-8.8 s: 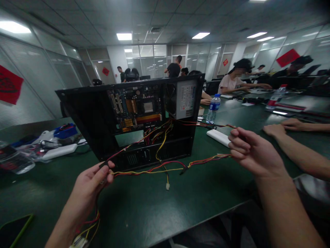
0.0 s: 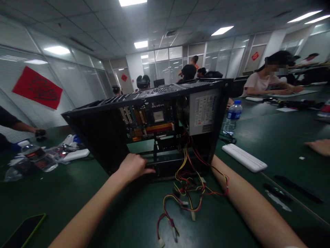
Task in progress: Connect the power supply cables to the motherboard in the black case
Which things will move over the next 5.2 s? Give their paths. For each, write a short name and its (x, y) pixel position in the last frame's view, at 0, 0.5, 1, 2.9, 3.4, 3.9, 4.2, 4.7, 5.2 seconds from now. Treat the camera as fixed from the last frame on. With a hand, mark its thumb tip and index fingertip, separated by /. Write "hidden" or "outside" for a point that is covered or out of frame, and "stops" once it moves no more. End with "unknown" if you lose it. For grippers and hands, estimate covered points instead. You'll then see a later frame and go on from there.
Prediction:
black computer case: (152, 129) (153, 133) (151, 133) (150, 136) stops
black motherboard power connector with multicolored wires: hidden hidden hidden (167, 139) (163, 142) (163, 144) (161, 143) (163, 146) (147, 144)
left hand: (154, 172)/(142, 168) (158, 159)/(151, 161) (183, 148)/(182, 144) (159, 142)/(163, 138) (152, 164)/(152, 163) (152, 163)/(151, 163) (151, 164)/(150, 164) (148, 147)/(147, 152) (155, 150)/(162, 139)

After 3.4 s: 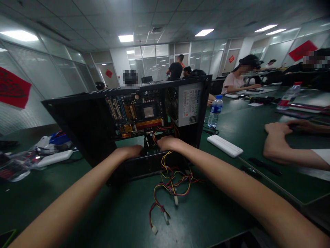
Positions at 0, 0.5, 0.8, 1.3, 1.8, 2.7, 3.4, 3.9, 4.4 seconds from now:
black motherboard power connector with multicolored wires: (154, 137) (153, 139) (151, 138) (153, 141) (137, 138) (148, 125) (141, 126) (140, 125) (146, 131)
left hand: (143, 159)/(143, 159) (143, 159)/(142, 159) (142, 160)/(141, 160) (138, 142)/(137, 148) (146, 142)/(151, 131) (154, 135)/(157, 141) (146, 132)/(150, 139) (144, 131)/(150, 132) (137, 125)/(138, 139)
right hand: (160, 154)/(160, 148) (160, 154)/(159, 147) (158, 153)/(157, 145) (155, 137)/(164, 143) (151, 126)/(152, 137) (145, 124)/(152, 126) (139, 123)/(140, 126) (138, 124)/(143, 124) (148, 118)/(152, 121)

